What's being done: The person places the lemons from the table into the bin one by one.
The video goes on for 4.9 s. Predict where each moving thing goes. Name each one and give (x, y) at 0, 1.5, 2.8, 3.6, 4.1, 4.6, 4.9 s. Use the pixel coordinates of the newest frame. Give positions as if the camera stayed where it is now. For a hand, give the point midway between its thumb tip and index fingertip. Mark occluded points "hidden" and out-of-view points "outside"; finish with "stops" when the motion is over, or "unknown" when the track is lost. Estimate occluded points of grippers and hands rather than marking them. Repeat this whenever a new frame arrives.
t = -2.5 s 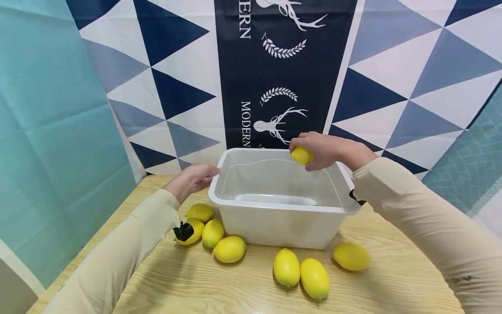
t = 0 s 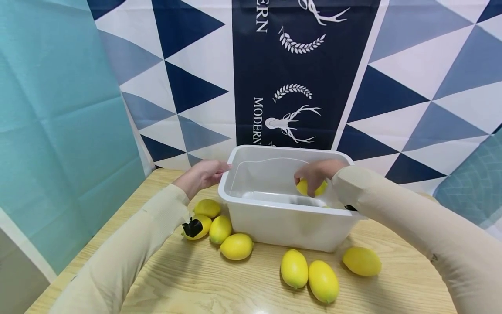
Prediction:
yellow lemon: (311, 186) (310, 199) stops
right hand: (314, 193) (322, 181) (341, 186) (347, 179) (357, 186) (360, 202) (362, 216)

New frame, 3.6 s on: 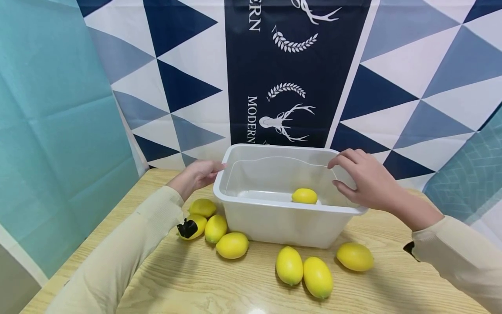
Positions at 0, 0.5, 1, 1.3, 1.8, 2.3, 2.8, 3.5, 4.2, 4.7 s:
right hand: (340, 176) (350, 183) (353, 199) (355, 212) (353, 236) (350, 249) (349, 252) (352, 258) stops

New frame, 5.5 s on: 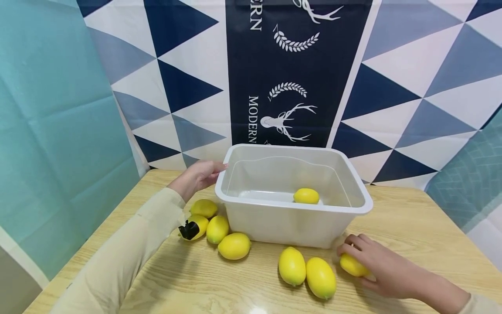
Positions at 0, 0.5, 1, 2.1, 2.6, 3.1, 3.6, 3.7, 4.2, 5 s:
yellow lemon: (355, 264) (354, 267) (354, 267) (351, 273) (353, 267) (354, 255) (352, 235) (351, 231) (347, 214) (340, 193)
right hand: (352, 266) (353, 272) (354, 273) (350, 280) (354, 277) (353, 267) (352, 245) (351, 241) (349, 223) (341, 202)

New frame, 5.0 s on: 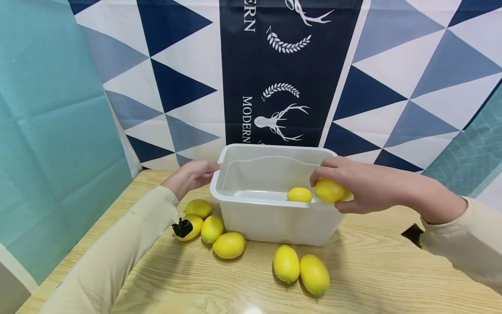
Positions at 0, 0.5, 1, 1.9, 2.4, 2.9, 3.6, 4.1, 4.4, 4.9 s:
yellow lemon: (332, 189) (332, 178) (323, 170) (300, 156) (297, 150) (293, 148) (285, 161) (284, 174) (284, 180) (286, 187)
right hand: (333, 198) (330, 188) (322, 179) (301, 164) (297, 157) (294, 155) (287, 168) (286, 181) (285, 187) (288, 194)

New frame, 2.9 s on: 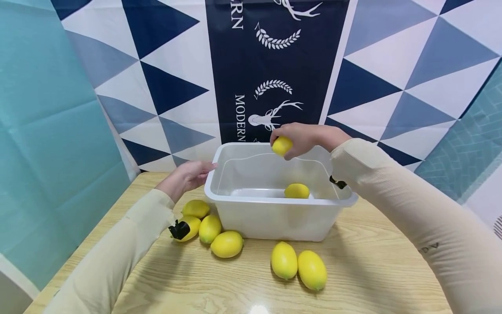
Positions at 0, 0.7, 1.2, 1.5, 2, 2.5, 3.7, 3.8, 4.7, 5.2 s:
yellow lemon: (283, 146) (277, 159) (277, 172) (277, 178) (280, 185) (276, 194) stops
right hand: (288, 152) (283, 165) (282, 179) (281, 185) (285, 191) (284, 191) (293, 177) (295, 179) (306, 188) (307, 188)

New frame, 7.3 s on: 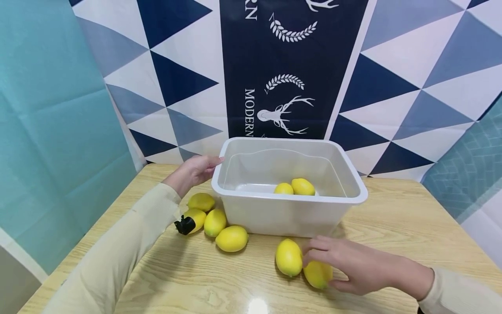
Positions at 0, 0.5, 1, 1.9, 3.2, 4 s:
yellow lemon: (318, 270) (322, 268) (337, 267) (340, 267) (333, 265) (324, 257)
right hand: (324, 277) (328, 274) (333, 275) (336, 273) (335, 270) (325, 261)

